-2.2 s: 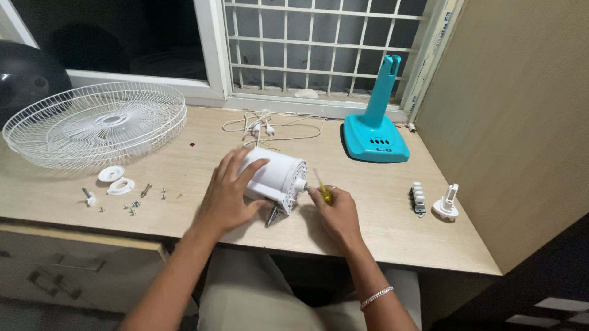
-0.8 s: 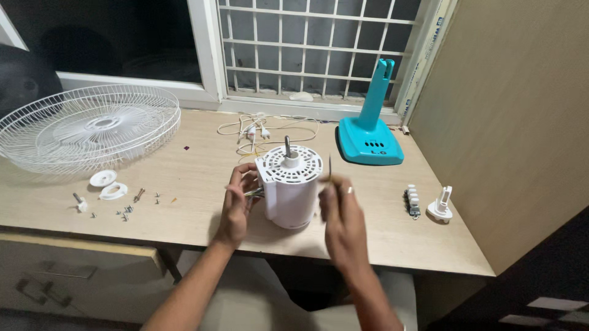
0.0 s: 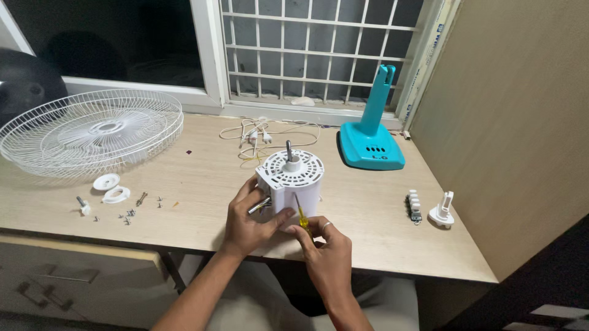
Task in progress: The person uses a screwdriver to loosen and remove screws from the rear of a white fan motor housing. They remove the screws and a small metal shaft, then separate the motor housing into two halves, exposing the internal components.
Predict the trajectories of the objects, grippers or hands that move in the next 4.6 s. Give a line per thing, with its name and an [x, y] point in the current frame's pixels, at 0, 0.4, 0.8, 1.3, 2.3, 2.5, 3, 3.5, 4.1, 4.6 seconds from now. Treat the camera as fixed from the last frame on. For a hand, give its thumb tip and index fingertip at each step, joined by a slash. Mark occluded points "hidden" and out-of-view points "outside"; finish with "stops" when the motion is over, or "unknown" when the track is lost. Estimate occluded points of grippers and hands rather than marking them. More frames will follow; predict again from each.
yellow-handled screwdriver: [304, 222] [309, 216] [311, 214] [317, 209] [314, 199] [318, 202] [316, 204] [317, 208] [318, 204] [325, 205]
left hand: [292, 213]/[280, 187] [293, 213]/[281, 192] [293, 214]/[281, 193] [291, 214]/[276, 182] [297, 225]/[276, 181] [297, 224]/[275, 180] [293, 220]/[283, 184] [292, 222]/[268, 178] stops
right hand: [292, 226]/[298, 224] [299, 220]/[309, 218] [303, 213]/[312, 211] [305, 210]/[319, 209] [307, 203]/[311, 204] [309, 204]/[316, 207] [307, 207]/[310, 207] [310, 211]/[309, 213] [314, 207]/[315, 203] [318, 211]/[323, 203]

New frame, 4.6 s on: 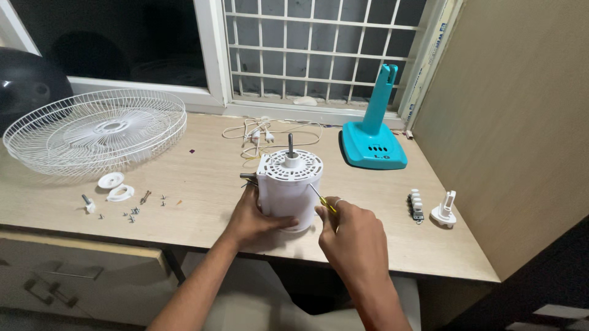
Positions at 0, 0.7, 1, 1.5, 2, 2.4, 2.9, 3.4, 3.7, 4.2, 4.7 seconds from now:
yellow-handled screwdriver: [327, 204] [316, 206] [319, 202] [320, 195] [317, 195] [317, 195] [316, 204] [318, 198] [321, 200] [326, 194] [317, 192]
left hand: [293, 223]/[271, 180] [297, 221]/[267, 174] [297, 220]/[267, 175] [297, 223]/[270, 173] [295, 220]/[271, 176] [299, 224]/[271, 177] [300, 222]/[270, 177] [300, 223]/[270, 178] [301, 225]/[271, 176] [299, 225]/[262, 162] [302, 220]/[263, 167]
right hand: [319, 210]/[324, 202] [309, 208]/[311, 212] [313, 205]/[317, 202] [316, 198]/[320, 190] [311, 198]/[315, 188] [311, 202]/[316, 193] [311, 211]/[314, 201] [317, 207]/[320, 196] [320, 207]/[323, 201] [328, 200]/[331, 202] [313, 195]/[318, 196]

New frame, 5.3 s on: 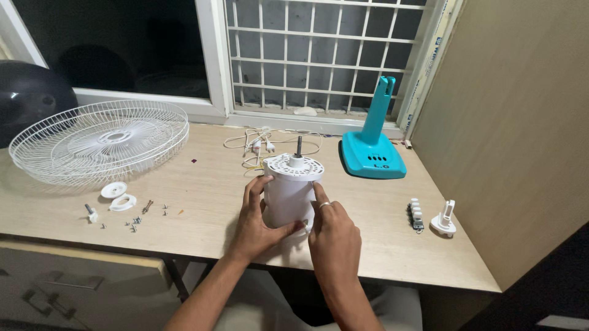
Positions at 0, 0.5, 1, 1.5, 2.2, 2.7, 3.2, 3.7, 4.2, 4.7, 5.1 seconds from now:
yellow-handled screwdriver: hidden hidden [333, 217] [328, 210] [317, 210] [325, 207] [325, 216] [335, 216] [345, 218] [331, 216] [330, 214]
left hand: [301, 227]/[270, 178] [301, 227]/[270, 178] [301, 226]/[261, 174] [300, 227]/[262, 176] [300, 222]/[260, 171] [300, 221]/[262, 173] [300, 226]/[264, 174] [298, 225]/[267, 175] stops
right hand: [315, 207]/[316, 182] [319, 208]/[320, 188] [323, 200]/[326, 186] [321, 200]/[324, 188] [310, 207]/[313, 195] [316, 201]/[318, 188] [314, 206]/[317, 193] [323, 212]/[324, 199] [332, 209]/[333, 198] [319, 210]/[320, 199] [316, 213]/[316, 192]

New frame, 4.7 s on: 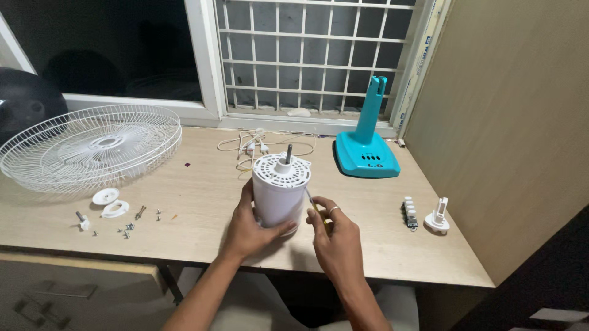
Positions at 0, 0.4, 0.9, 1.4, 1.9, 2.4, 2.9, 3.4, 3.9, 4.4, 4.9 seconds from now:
white fan motor housing: [280, 193] [278, 192] [279, 194] [280, 194] [279, 193] [280, 194] [288, 197] [287, 208] [283, 203] stops
yellow-handled screwdriver: [323, 219] [322, 217] [320, 217] [328, 218] [339, 224] [357, 240] stops
left hand: [294, 226]/[259, 176] [293, 227]/[261, 179] [293, 231]/[262, 183] [294, 232]/[262, 181] [292, 229]/[260, 180] [293, 230]/[261, 180] [296, 237]/[265, 177] [255, 217]/[282, 184] [257, 228]/[272, 178] [257, 209]/[239, 178] [246, 195]/[239, 179]
right hand: [311, 213]/[312, 201] [309, 216]/[308, 195] [308, 209]/[313, 203] [319, 208]/[320, 209] [335, 225]/[336, 217] [331, 198]/[340, 190] [338, 178]/[324, 183] [327, 191]/[316, 186] [313, 207]/[321, 189] [294, 221]/[322, 190] [310, 211]/[329, 186]

